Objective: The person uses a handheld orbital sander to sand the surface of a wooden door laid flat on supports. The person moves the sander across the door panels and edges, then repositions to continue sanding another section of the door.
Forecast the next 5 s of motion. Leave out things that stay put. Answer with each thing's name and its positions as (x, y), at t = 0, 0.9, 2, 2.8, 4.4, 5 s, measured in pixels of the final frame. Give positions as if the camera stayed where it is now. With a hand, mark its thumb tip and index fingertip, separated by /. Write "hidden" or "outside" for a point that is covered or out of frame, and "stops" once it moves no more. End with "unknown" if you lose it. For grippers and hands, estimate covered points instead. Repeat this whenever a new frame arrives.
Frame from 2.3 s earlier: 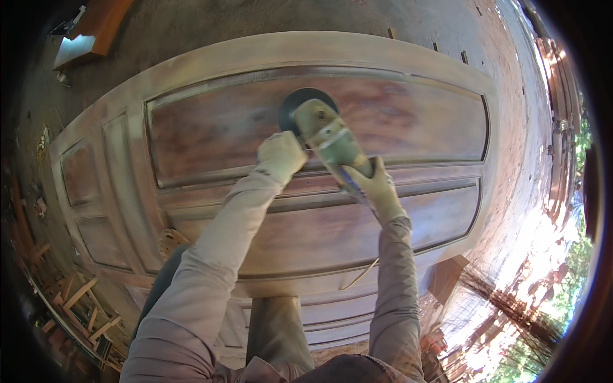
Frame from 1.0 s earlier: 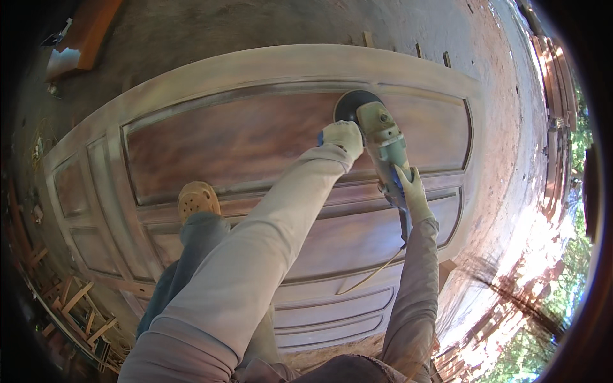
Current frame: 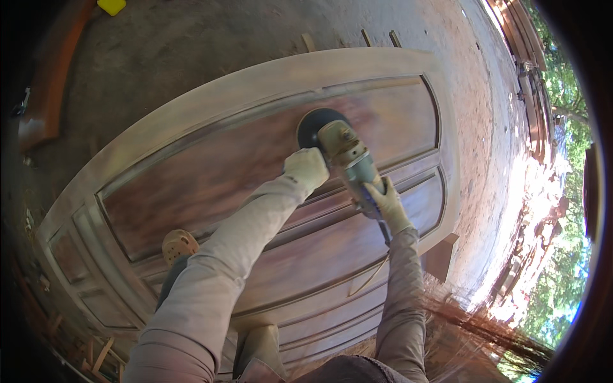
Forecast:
green disc sander: (350, 161) (409, 136) (398, 142) (386, 159) (271, 312) outside
yellow power cord: (370, 279) (383, 260) (385, 266) (370, 279) (318, 344) (216, 332)
left hand: (322, 163)/(315, 163) (389, 122)/(385, 119) (376, 125)/(368, 121) (363, 150)/(353, 145) (250, 328)/(242, 317) outside
right hand: (363, 185)/(377, 177) (420, 150)/(414, 155) (405, 156)/(404, 166) (392, 178)/(401, 182) (267, 352)/(273, 335) outside/(345, 371)

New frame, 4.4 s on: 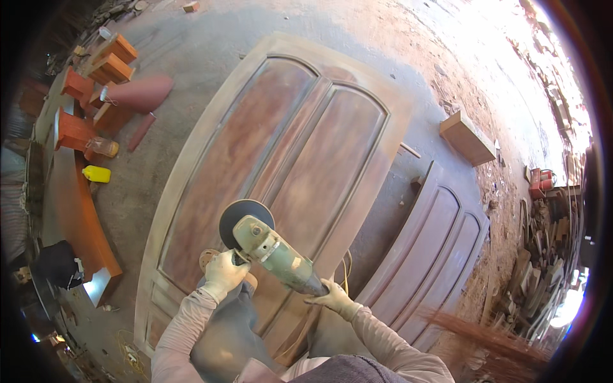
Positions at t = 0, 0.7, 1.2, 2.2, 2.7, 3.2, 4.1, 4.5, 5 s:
green disc sander: (273, 252) (399, 266) (426, 231) (296, 300) (362, 326) (254, 381) outside outside outside
yellow power cord: (347, 268) (299, 332) (283, 351) stops
left hand: (249, 262)/(242, 258) (359, 296)/(357, 287) unknown
right hand: (305, 300)/(311, 286) (413, 275)/(362, 270) (325, 248)/(312, 222) (232, 333)/(231, 304) (235, 345)/(232, 319) (212, 378)/(205, 354) outside outside outside

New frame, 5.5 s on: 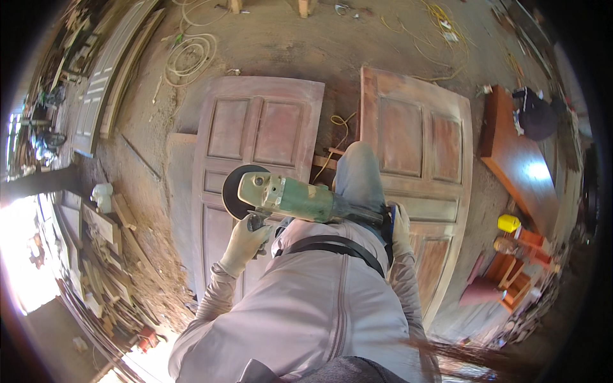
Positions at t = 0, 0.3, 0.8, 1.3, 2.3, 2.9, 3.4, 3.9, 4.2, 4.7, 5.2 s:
green disc sander: (290, 198) (284, 188) (284, 123) (308, 52) outside outside outside outside outside outside outside
yellow power cord: (335, 146) (335, 146) (335, 146) (335, 146) (335, 146) outside outside (396, 3) outside (324, 10) outside
left hand: (271, 226)/(269, 223) (269, 219)/(267, 210) (284, 118)/(279, 114) (316, 19)/(304, 23) outside outside outside outside outside outside outside
right hand: (391, 211)/(391, 202) (389, 196)/(387, 189) (384, 162)/(385, 164) (396, 151)/(399, 152) outside outside outside (408, 13)/(398, 17) outside (268, 3)/(272, 16) outside

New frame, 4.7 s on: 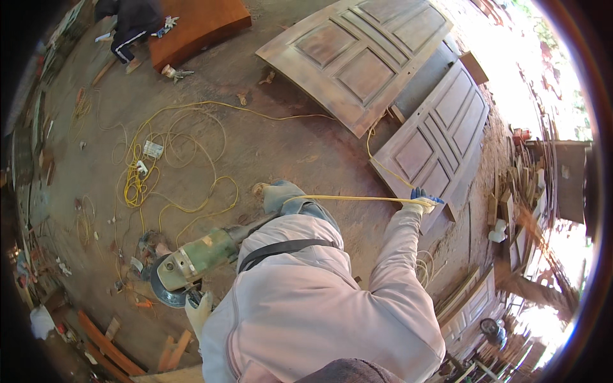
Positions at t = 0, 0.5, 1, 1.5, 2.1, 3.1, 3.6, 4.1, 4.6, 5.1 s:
green disc sander: (198, 257) (199, 256) (197, 260) (188, 275) (221, 319) (225, 318) (290, 305) (255, 320) (306, 327) (327, 338)
yellow power cord: (359, 198) (390, 199) (357, 145) (242, 146) (161, 277) (264, 254) (301, 221) (298, 231) (241, 346) (240, 356)
left hand: (207, 291)/(203, 295) (204, 293)/(197, 297) (209, 301)/(203, 303) (217, 288)/(217, 287) (217, 337)/(225, 335) (227, 304)/(231, 297) (298, 283)/(302, 277) (261, 302)/(262, 299) (304, 311)/(304, 306) (322, 326)/(324, 319)
right hand: (439, 199)/(431, 194) (464, 220)/(461, 221) (371, 172)/(373, 187) (217, 126)/(221, 130) (192, 276)/(205, 271) (191, 322)/(204, 323) (261, 313)/(264, 319) (227, 320)/(226, 325) (283, 340)/(282, 341) (311, 352)/(309, 351)

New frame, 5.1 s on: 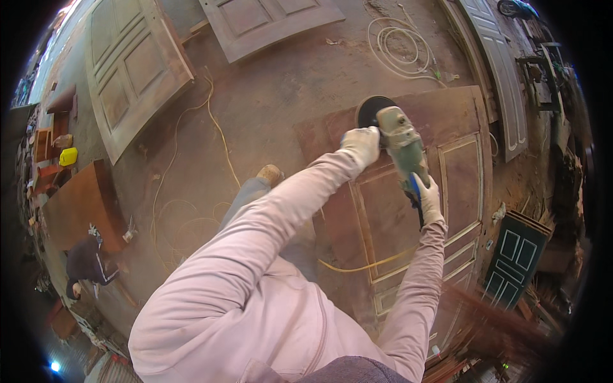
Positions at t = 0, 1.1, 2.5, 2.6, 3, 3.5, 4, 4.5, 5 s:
green disc sander: (400, 144) (361, 176) (419, 166) (434, 156) (445, 137) (337, 157) (449, 129) (488, 136) (466, 120)
yellow power cord: (359, 268) (368, 273) (380, 279) (380, 275) (370, 268) (339, 259) (395, 240) (424, 225) (434, 215)
left hand: (377, 142)/(370, 138) (335, 184)/(327, 181) (397, 158)/(391, 151) (411, 146)/(407, 142) (423, 120)/(419, 118) (308, 155)/(301, 151) (428, 114)/(424, 112) (478, 117)/(475, 115) (450, 109)/(446, 108)
right hand: (413, 174)/(415, 177) (380, 210)/(392, 200) (424, 196)/(424, 199) (437, 185)/(433, 192) (449, 159)/(442, 168) (349, 196)/(368, 196) (453, 153)/(448, 162) (493, 147)/(482, 158) (473, 144)/(467, 152)

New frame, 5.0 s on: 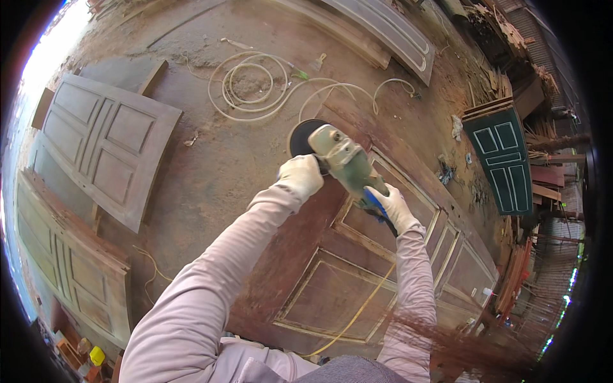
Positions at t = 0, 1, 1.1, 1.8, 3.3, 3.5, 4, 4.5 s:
green disc sander: (343, 161) (379, 144) (383, 148) (327, 199) (394, 140) (378, 145) (392, 141) (382, 141)
yellow power cord: (359, 312) (359, 299) (360, 299) (348, 316) (368, 288) (361, 289) (367, 284) (364, 289)
left hand: (313, 172)/(312, 169) (354, 143)/(350, 143) (360, 144)/(357, 144) (306, 215)/(293, 214) (370, 136)/(368, 137) (354, 146)/(354, 145) (369, 141)/(367, 140) (359, 147)/(357, 146)
right hand: (367, 188)/(371, 189) (395, 166)/(391, 178) (400, 169)/(395, 182) (359, 224)/(368, 211) (408, 161)/(403, 173) (397, 167)/(394, 176) (408, 163)/(404, 174) (401, 169)/(399, 177)

